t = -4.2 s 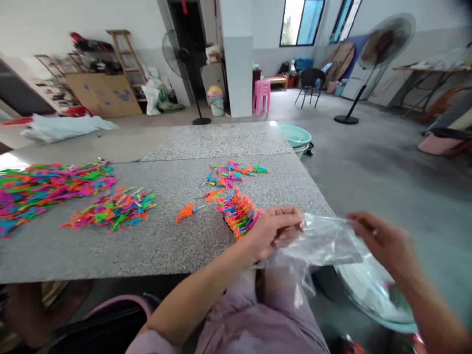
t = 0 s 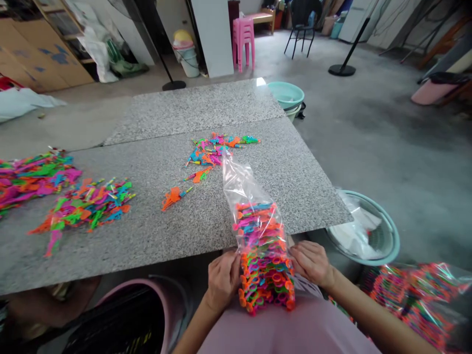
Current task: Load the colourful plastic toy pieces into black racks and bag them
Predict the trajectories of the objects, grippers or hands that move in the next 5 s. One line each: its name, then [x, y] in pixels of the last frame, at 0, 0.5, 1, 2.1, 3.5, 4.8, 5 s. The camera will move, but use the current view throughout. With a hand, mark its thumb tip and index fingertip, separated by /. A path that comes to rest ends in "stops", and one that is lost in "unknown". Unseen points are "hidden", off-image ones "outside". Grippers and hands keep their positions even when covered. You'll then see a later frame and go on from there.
clear plastic bag: [252, 211] [248, 217] [255, 230] [253, 177] [247, 183] stops
black rack filled with colourful toys: [263, 256] [259, 252] [261, 251] [258, 183] [259, 192] stops
left hand: [237, 255]/[240, 257] [233, 264]/[240, 264] unknown
right hand: [290, 256]/[286, 257] [290, 254]/[285, 257] [290, 270]/[298, 279] [279, 140]/[282, 154] [275, 216]/[274, 211] [268, 208]/[271, 200] [269, 209]/[269, 199]

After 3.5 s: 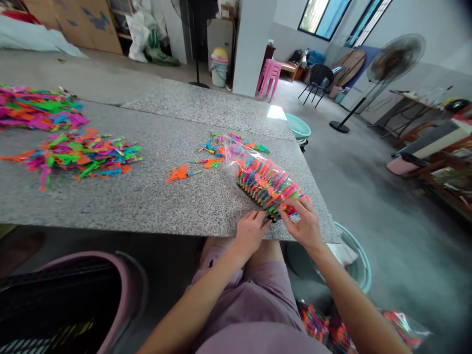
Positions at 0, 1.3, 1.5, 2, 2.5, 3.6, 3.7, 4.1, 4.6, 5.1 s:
left hand: [268, 221]/[267, 219] [272, 216]/[273, 214] [272, 215]/[271, 214] [267, 209]/[265, 213] [260, 211]/[262, 216] [261, 210]/[262, 213] [261, 211]/[262, 213] [262, 209]/[262, 214] [265, 211]/[265, 214] [266, 213]/[271, 210]
right hand: [283, 211]/[283, 206] [278, 202]/[280, 197] [279, 203]/[279, 195] [280, 202]/[276, 198] [284, 204]/[278, 200] [282, 205]/[279, 195] stops

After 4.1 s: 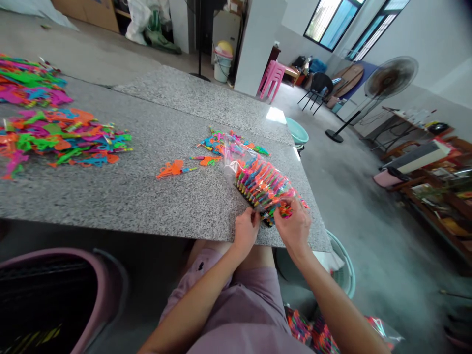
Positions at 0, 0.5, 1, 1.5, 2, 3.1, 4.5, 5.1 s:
clear plastic bag: [260, 182] [261, 182] [261, 183] [262, 184] [261, 181] [262, 179] [274, 178] [287, 191]
black rack filled with colourful toys: [266, 191] [266, 191] [267, 191] [267, 191] [267, 190] [265, 188] [279, 188] [291, 199]
left hand: [258, 213]/[257, 219] [260, 216]/[260, 219] [262, 219]/[266, 215] [260, 218]/[263, 215] [259, 221]/[261, 215] [262, 216]/[263, 215] [277, 215]/[278, 218] [290, 222]/[294, 227]
right hand: [281, 207]/[280, 202] [283, 208]/[280, 200] [281, 209]/[280, 202] [279, 210]/[278, 206] [278, 209]/[276, 207] [276, 206]/[276, 207] [312, 192]/[310, 184] [321, 204]/[315, 205]

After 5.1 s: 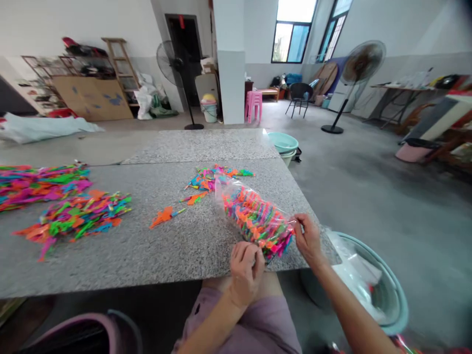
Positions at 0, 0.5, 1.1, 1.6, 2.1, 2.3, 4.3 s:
clear plastic bag: [253, 215] [245, 268] [213, 231] [186, 254] hidden hidden hidden
black rack filled with colourful toys: [259, 222] [247, 271] [214, 234] [193, 253] hidden hidden hidden
left hand: [256, 250]/[261, 256] [196, 216]/[196, 235] [172, 199]/[166, 210] [105, 216]/[96, 228] unknown
right hand: [295, 220]/[292, 221] [273, 201]/[275, 209] [248, 201]/[250, 204] [212, 189]/[214, 194] unknown

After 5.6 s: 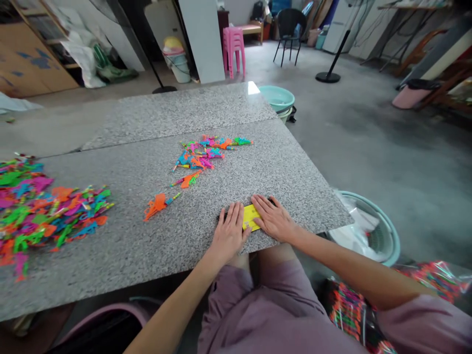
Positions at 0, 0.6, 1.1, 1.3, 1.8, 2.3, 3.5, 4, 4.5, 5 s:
black slotted rack with yellow label: [250, 217] [247, 210] [246, 215] [245, 212] [247, 209] [245, 212] [240, 218] [244, 212] [246, 210] [246, 206]
orange plastic toy piece: [157, 206] [157, 206] [161, 212] [201, 192] [231, 216] [226, 221] [223, 226] [222, 223] [220, 224] [217, 219]
green and orange plastic toy pieces: [189, 180] [189, 180] [189, 180] [189, 180] [189, 180] [189, 180] [183, 185] [234, 180] [234, 199] [218, 213]
right hand: [254, 220]/[251, 200] [265, 194]/[262, 187] [172, 209]/[170, 212] [194, 211]/[193, 208] [224, 234]/[224, 231] [231, 230]/[228, 218] [183, 187]/[179, 187] [235, 182]/[233, 173] [225, 208]/[227, 204] [219, 215]/[213, 210]

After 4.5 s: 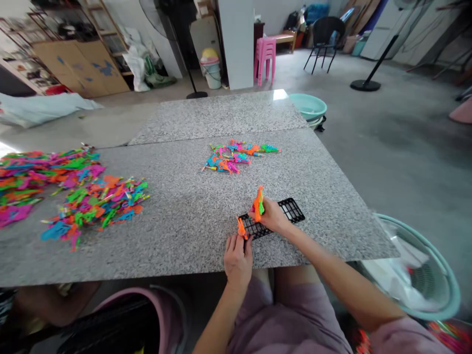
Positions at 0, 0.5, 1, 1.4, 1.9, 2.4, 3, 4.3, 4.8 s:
black slotted rack with yellow label: [271, 218] [271, 214] [268, 218] [262, 216] [266, 215] [272, 217] [274, 216] [271, 217] [276, 215]
green and orange plastic toy pieces: [258, 205] [241, 217] [243, 223] [240, 221] [240, 216] stops
blue and orange plastic toy pieces: [223, 166] [223, 166] [223, 166] [220, 165] [240, 191] [277, 210] [248, 226] stops
pink plastic toy piece: [233, 168] [233, 168] [233, 168] [233, 168] [233, 168] [233, 168] [233, 168] [247, 174] [253, 204]
left hand: [250, 237]/[248, 234] [251, 238]/[249, 236] [230, 219]/[247, 220] [241, 221]/[246, 213] [243, 223]/[245, 208] [246, 222]/[244, 204] [249, 217]/[245, 203] [251, 223]/[242, 203] [251, 225]/[243, 203]
right hand: [249, 212]/[251, 209] [242, 219]/[236, 213] [242, 221]/[236, 220] [226, 176]/[221, 172] [234, 181]/[231, 184] [265, 226]/[267, 225] [254, 239]/[248, 232] [249, 186]/[252, 186] [244, 214]/[244, 205]

